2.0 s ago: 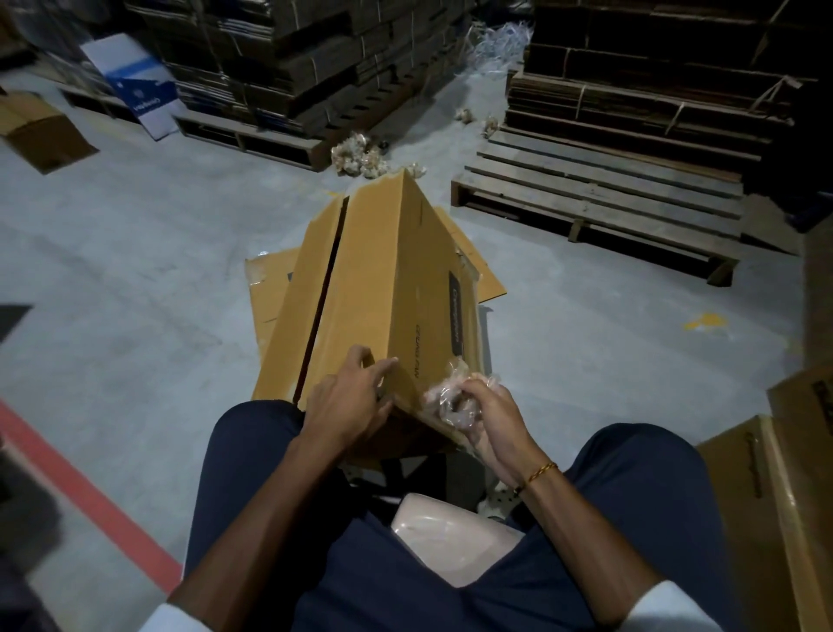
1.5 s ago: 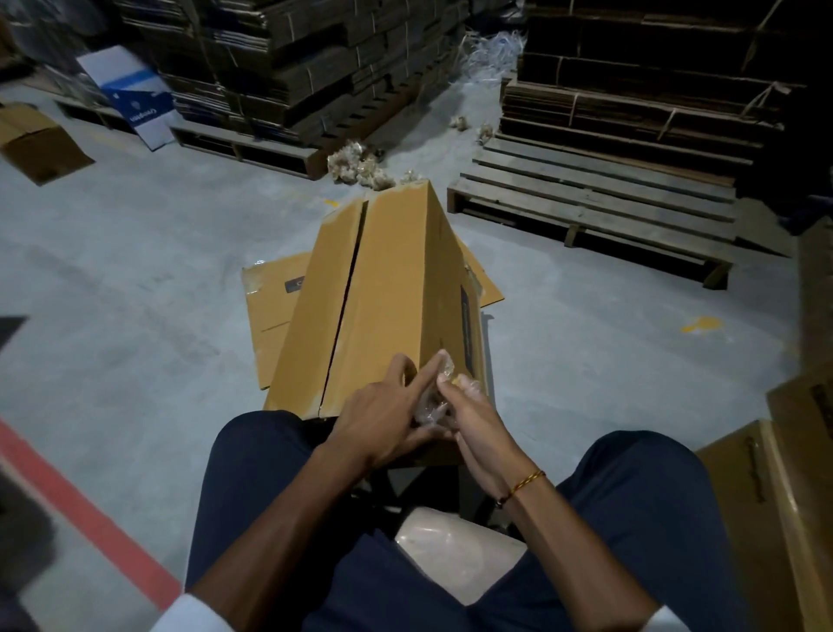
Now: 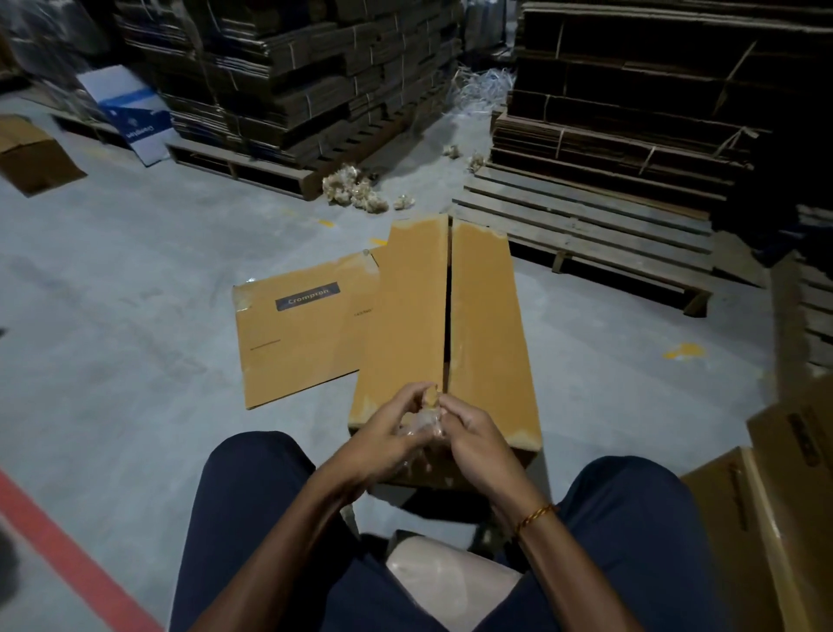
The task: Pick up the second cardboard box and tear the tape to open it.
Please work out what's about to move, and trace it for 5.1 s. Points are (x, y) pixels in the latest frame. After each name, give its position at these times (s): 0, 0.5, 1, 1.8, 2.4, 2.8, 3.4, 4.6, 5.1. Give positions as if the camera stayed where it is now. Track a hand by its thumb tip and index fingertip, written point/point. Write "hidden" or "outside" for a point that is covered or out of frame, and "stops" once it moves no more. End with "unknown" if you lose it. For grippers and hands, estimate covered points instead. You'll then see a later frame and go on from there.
brown Crompton cardboard box: (442, 332) (433, 334) (436, 333) (432, 331) (444, 330) (471, 344) (476, 341) (450, 349) (446, 342)
crumpled wad of clear tape: (423, 424) (398, 397) (391, 407) (381, 436) hidden hidden hidden hidden hidden
left hand: (439, 425)/(442, 385) (392, 402)/(394, 385) (374, 403)/(378, 376) (398, 401)/(402, 381) (386, 388)/(387, 385) (377, 434)/(394, 386) (450, 370)/(408, 380) (338, 308)/(310, 289) (359, 350)/(351, 349)
right hand: (442, 409)/(413, 400) (393, 423)/(392, 383) (398, 417)/(390, 383) (406, 416)/(388, 400) (429, 412)/(446, 411) (537, 390)/(545, 375) (510, 388)/(512, 365) (451, 440)/(457, 450) (491, 365)/(493, 345)

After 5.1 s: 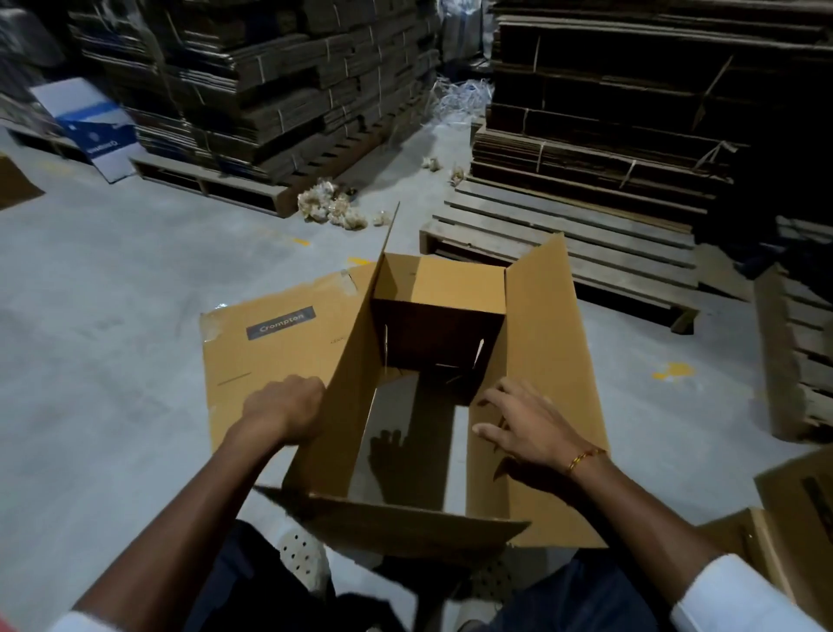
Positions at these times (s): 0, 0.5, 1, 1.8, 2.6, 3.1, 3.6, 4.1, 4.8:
brown Crompton cardboard box: (423, 397) (431, 381) (432, 369) (444, 380) (474, 393) (486, 439) (479, 416) (470, 421) (414, 372)
crumpled wad of clear tape: hidden hidden hidden hidden hidden hidden (493, 588) (405, 484) (305, 399)
left hand: (323, 413)/(315, 410) (384, 267)/(357, 268) (367, 261)/(368, 263) (382, 332)/(364, 334) (386, 421)/(402, 411) (419, 487)/(418, 465) (528, 488)/(527, 534) (385, 435)/(393, 445) (300, 356)/(316, 361)
right hand: (473, 425)/(476, 398) (441, 320)/(442, 329) (458, 241)/(474, 227) (532, 307)/(540, 288) (550, 356)/(545, 352) (525, 359)/(538, 380) (506, 400)/(515, 388) (482, 421)/(506, 399) (455, 320)/(454, 315)

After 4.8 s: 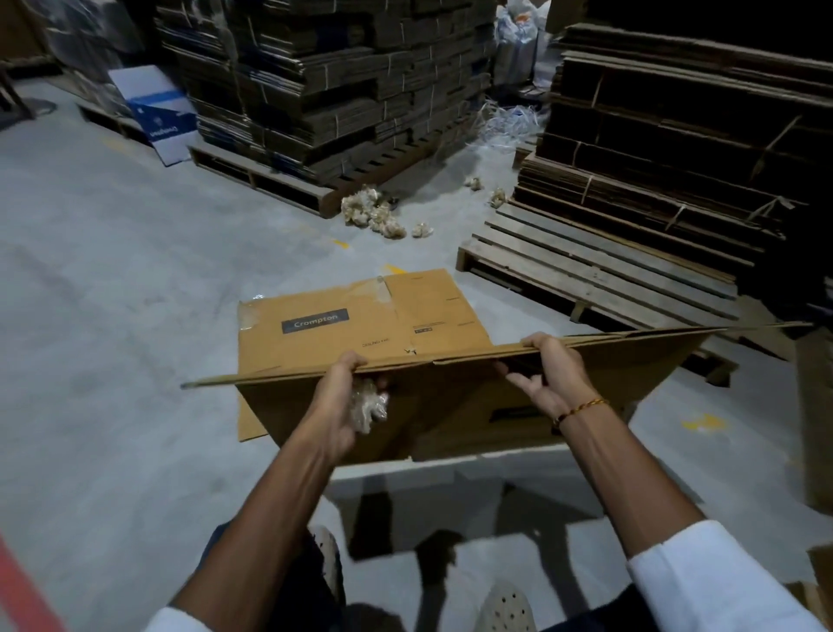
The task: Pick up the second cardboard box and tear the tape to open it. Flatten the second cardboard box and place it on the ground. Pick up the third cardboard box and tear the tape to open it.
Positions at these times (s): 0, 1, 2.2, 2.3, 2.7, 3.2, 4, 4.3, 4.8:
brown Crompton cardboard box: (462, 391) (460, 361) stops
crumpled wad of clear tape: (367, 405) (298, 413) (749, 573) (825, 623) outside outside outside outside (605, 392)
brown Crompton cardboard box: (823, 573) (823, 573) (823, 573) (823, 573) (823, 573) outside outside outside (648, 415)
left hand: (367, 362)/(381, 370) (301, 394)/(301, 397) outside outside outside outside outside outside (634, 318)/(683, 261)
right hand: (519, 348)/(520, 343) (375, 385)/(373, 390) outside outside unknown

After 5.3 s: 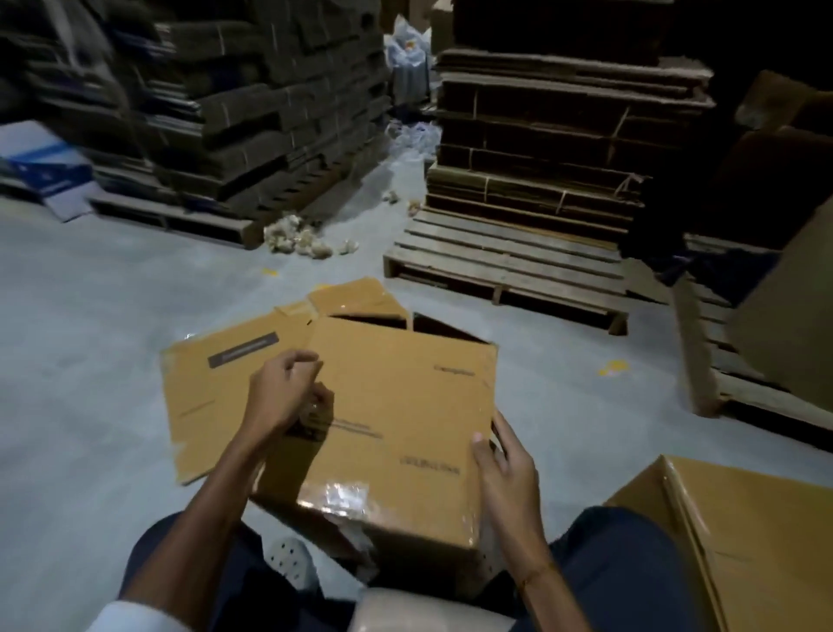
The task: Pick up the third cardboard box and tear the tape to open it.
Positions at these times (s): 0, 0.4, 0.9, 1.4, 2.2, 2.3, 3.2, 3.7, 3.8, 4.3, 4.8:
crumpled wad of clear tape: (312, 407) (306, 395) (298, 380) (306, 381) (310, 383) (311, 384) (382, 439) (365, 433) (351, 440) (340, 457) (179, 466)
brown Crompton cardboard box: (384, 437) (357, 416) (329, 428) (325, 432) (330, 436) (330, 437) (399, 451) (395, 450) (392, 451) (387, 445) (400, 443)
left hand: (314, 362)/(321, 357) (389, 391)/(390, 381) (307, 364)/(309, 353) (313, 364)/(315, 353) (318, 364)/(321, 356) (318, 365)/(321, 354) (400, 372)/(413, 387) (366, 417)/(368, 409) (364, 439)/(371, 420) (348, 437)/(361, 455) (139, 398)/(196, 434)
right hand: (477, 433)/(482, 404) (439, 413)/(445, 388) (380, 468)/(376, 445) (380, 457)/(382, 440) (397, 444)/(389, 444) (398, 437)/(389, 445) (396, 401)/(389, 411) (389, 387)/(381, 389) (388, 396)/(383, 388) (399, 421)/(389, 412) (420, 446)/(411, 439)

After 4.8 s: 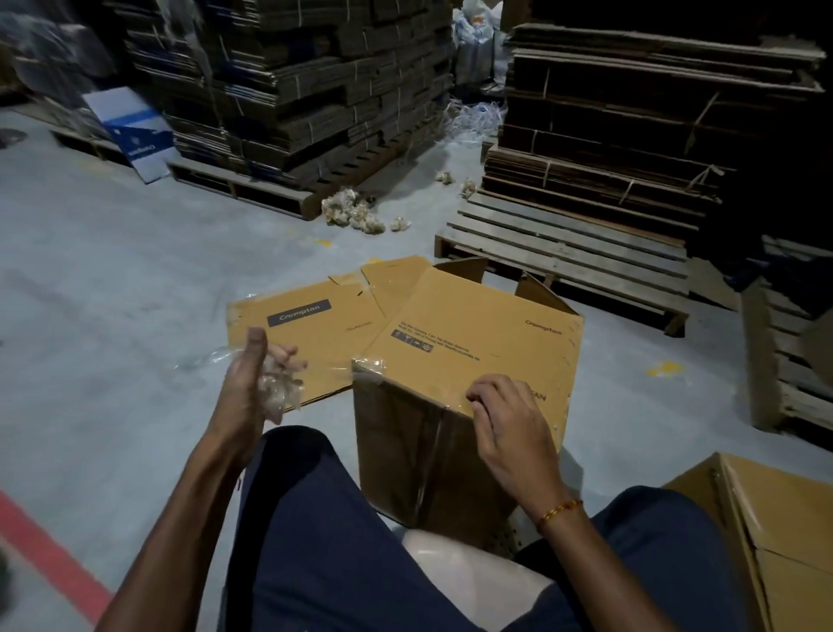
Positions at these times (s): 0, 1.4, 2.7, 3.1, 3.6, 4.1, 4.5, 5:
crumpled wad of clear tape: (276, 387) (307, 408) (414, 394) (408, 389) (419, 388) hidden hidden hidden
brown Crompton cardboard box: (462, 397) (453, 401) (481, 395) (477, 394) (483, 397) (483, 394) (481, 388) (480, 383)
left hand: (251, 322)/(287, 364) (311, 374)/(329, 355) (425, 381)/(419, 332) (420, 376)/(411, 335) (429, 379)/(418, 338) (431, 373)/(420, 333) (432, 364)/(420, 328) (435, 353)/(424, 320)
right hand: (478, 404)/(470, 397) (454, 416)/(454, 405) (479, 411)/(461, 360) (469, 409)/(466, 365) (468, 375)/(469, 372) (478, 408)/(481, 378) (485, 448)/(479, 437) (483, 484)/(485, 488)

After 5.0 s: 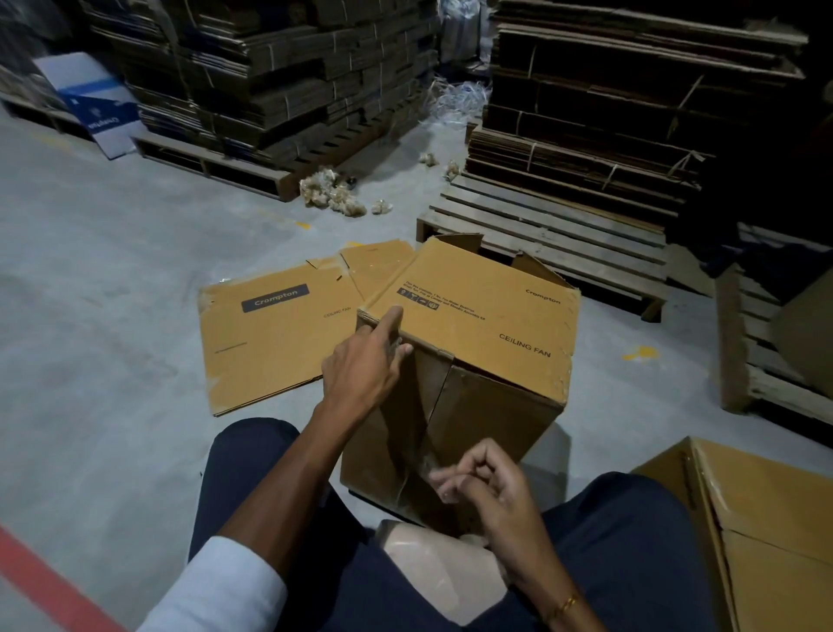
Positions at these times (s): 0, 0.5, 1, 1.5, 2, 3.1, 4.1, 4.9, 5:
crumpled wad of clear tape: hidden (414, 323) (470, 479) (445, 473) (437, 470) (469, 433) (429, 422) hidden hidden
brown Crompton cardboard box: (456, 371) (458, 372) (463, 351) (452, 329) (444, 380) (447, 371) (447, 371) (466, 376) (469, 375)
left hand: (409, 340)/(397, 306) (422, 319)/(409, 263) (485, 486)/(476, 479) (464, 453)/(459, 477) (469, 443)/(460, 465) (445, 431)/(436, 396) (389, 411)/(392, 410) (400, 445)/(393, 439) (410, 451)/(405, 438)
right hand: (456, 475)/(457, 479) (525, 407)/(523, 402) (515, 350)/(514, 339) (495, 475)/(474, 437) (465, 468)/(443, 452) (447, 431)/(465, 414) (421, 421)/(415, 422) (462, 431)/(458, 412) (470, 432)/(460, 420)

